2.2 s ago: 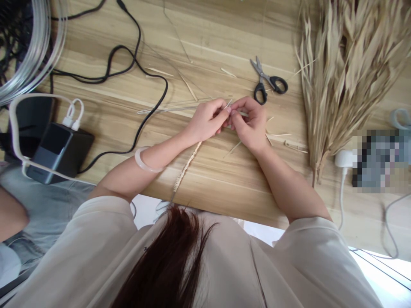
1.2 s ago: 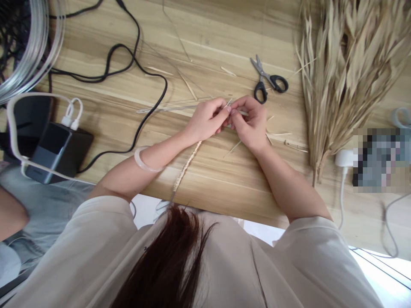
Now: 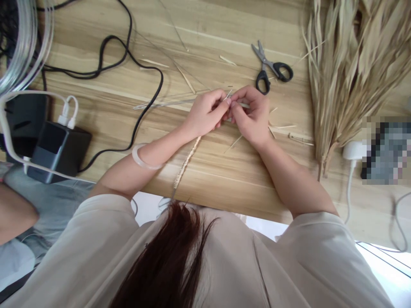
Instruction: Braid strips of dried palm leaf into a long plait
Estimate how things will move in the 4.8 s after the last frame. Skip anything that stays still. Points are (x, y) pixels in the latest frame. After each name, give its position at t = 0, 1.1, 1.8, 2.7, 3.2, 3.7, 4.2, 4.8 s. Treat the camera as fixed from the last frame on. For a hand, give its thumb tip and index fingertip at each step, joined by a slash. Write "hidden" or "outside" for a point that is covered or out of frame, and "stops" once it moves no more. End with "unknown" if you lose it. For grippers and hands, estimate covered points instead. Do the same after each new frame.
braided palm leaf plait: (198, 141) (198, 141) (198, 141) (198, 142) (197, 140) (197, 146) (193, 150) (196, 136)
left hand: (236, 97)/(228, 113) (236, 98)/(227, 112) (236, 98)/(227, 112) (235, 92)/(228, 109) (230, 108)/(227, 109) (226, 110)/(225, 104) (231, 107)/(230, 104) (228, 77)/(224, 102)
right hand: (229, 102)/(230, 105) (228, 101)/(231, 105) (228, 101)/(230, 105) (245, 93)/(239, 93) (212, 130)/(201, 117) (202, 140)/(189, 120) (201, 144)/(187, 126) (245, 93)/(234, 88)

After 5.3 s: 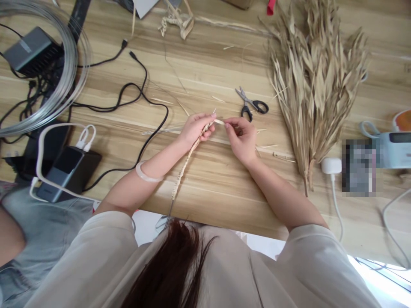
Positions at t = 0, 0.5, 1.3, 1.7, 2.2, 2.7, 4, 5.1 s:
right hand: (227, 124)/(224, 122) (226, 126)/(223, 124) (225, 126)/(222, 125) (225, 126)/(222, 125) (225, 125)/(226, 126) (245, 116)/(244, 114) (229, 133)/(231, 132) (249, 126)/(237, 135)

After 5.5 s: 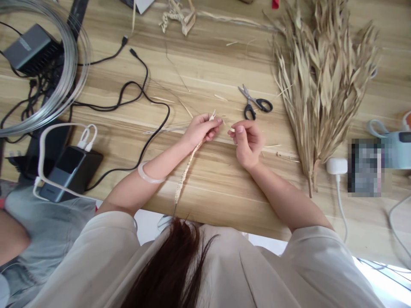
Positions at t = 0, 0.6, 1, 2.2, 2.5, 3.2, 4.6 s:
braided palm leaf plait: (192, 155) (193, 154) (193, 154) (199, 157) stops
left hand: (223, 121)/(217, 126) (223, 120)/(216, 126) (223, 118)/(216, 126) (229, 129)/(229, 134) (232, 132)/(231, 134) (232, 133)/(229, 135) (228, 129)/(227, 122)
right hand: (240, 128)/(233, 131) (223, 140)/(220, 138) (218, 142)/(216, 141) (229, 124)/(231, 123) (231, 123)/(233, 123) (229, 125)/(227, 120) (227, 126)/(223, 121)

